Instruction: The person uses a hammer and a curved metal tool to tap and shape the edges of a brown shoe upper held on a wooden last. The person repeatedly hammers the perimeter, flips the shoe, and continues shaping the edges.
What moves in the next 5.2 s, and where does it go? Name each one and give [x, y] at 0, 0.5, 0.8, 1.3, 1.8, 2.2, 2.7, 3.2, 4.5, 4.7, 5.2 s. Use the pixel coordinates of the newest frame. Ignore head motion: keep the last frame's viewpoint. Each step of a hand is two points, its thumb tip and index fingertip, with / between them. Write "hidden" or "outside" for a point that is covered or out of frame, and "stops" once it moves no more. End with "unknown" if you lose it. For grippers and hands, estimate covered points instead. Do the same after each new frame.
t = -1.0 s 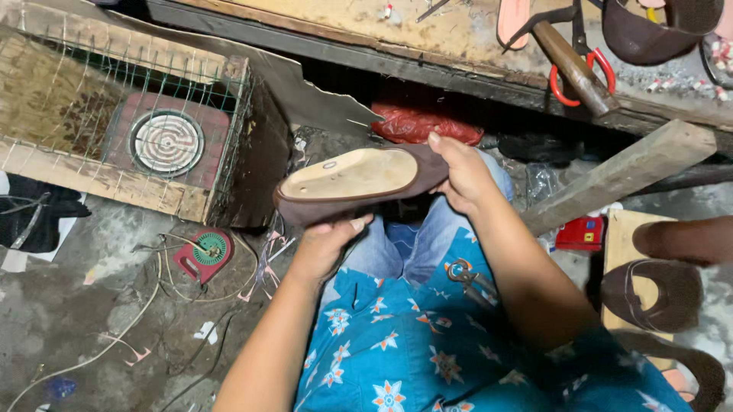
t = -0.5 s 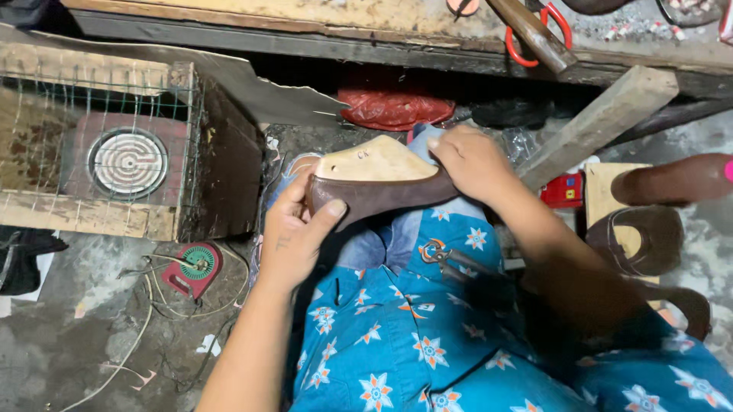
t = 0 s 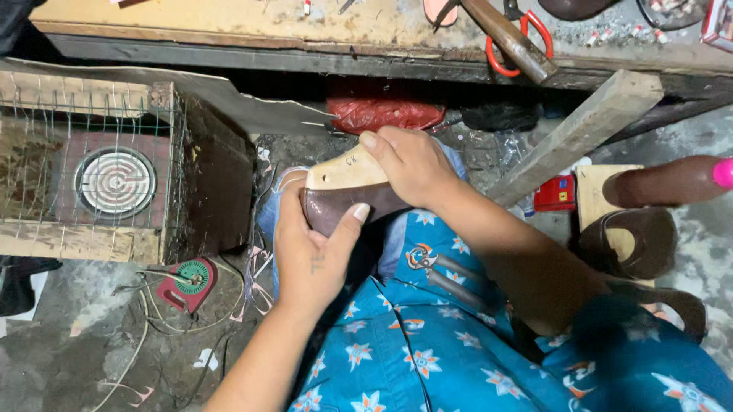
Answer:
brown shoe upper on wooden last: [361, 187] [328, 188] [299, 169] [299, 175] [305, 183] [324, 185] [362, 212] [382, 212] [312, 233] [301, 221] [292, 245]
wooden-handled hammer: [504, 32] [504, 32] [504, 32] [504, 32] [504, 32] [504, 32] [504, 32] [504, 32] [504, 32] [504, 32] [476, 19]
left hand: [363, 208]/[325, 177] [286, 194]/[273, 169] [248, 183]/[298, 158] [256, 180]/[311, 164] [267, 182]/[318, 169] [305, 198]/[306, 162] [391, 249]/[336, 206] [348, 232]/[366, 208] [236, 173]/[254, 162] [211, 156]/[221, 142] [224, 166]/[264, 171]
right hand: [370, 136]/[386, 157] [391, 196]/[380, 181] [344, 244]/[337, 192] [360, 212]/[351, 208] [359, 213]/[357, 218] [370, 184]/[356, 176] [378, 144]/[347, 165] [402, 112]/[375, 154] [320, 207]/[320, 203] [297, 213]/[315, 201] [431, 58]/[446, 32]

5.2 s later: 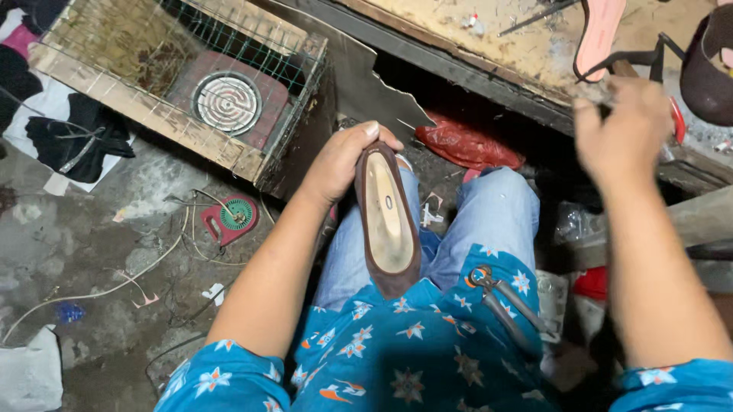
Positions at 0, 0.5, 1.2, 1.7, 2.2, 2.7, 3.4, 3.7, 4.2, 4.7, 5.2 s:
brown shoe upper on wooden last: [388, 220] [391, 219] [383, 223] [391, 220] [389, 218] [383, 231] [379, 231] [408, 226] [435, 216] [397, 220] [401, 224]
wooden-handled hammer: [632, 94] [614, 93] [480, 183] [575, 113] [517, 173] [441, 196] [635, 84] stops
left hand: [367, 129]/[393, 148] [378, 128]/[395, 153] [361, 134]/[374, 156] [381, 137]/[390, 148] [369, 126]/[385, 156] [364, 144]/[372, 167] [338, 146]/[363, 169] [398, 146]/[414, 184] [452, 209]/[431, 153] [374, 139]/[403, 153] [374, 143]/[403, 159]
right hand: [575, 111]/[600, 95] [592, 125]/[607, 125] [473, 219]/[486, 210] [561, 152]/[585, 127] [500, 203]/[504, 189] [446, 230]/[454, 221] [622, 116]/[653, 98] [486, 185]/[486, 156] [457, 223]/[430, 208] [419, 224]/[423, 207] [416, 181]/[418, 157]

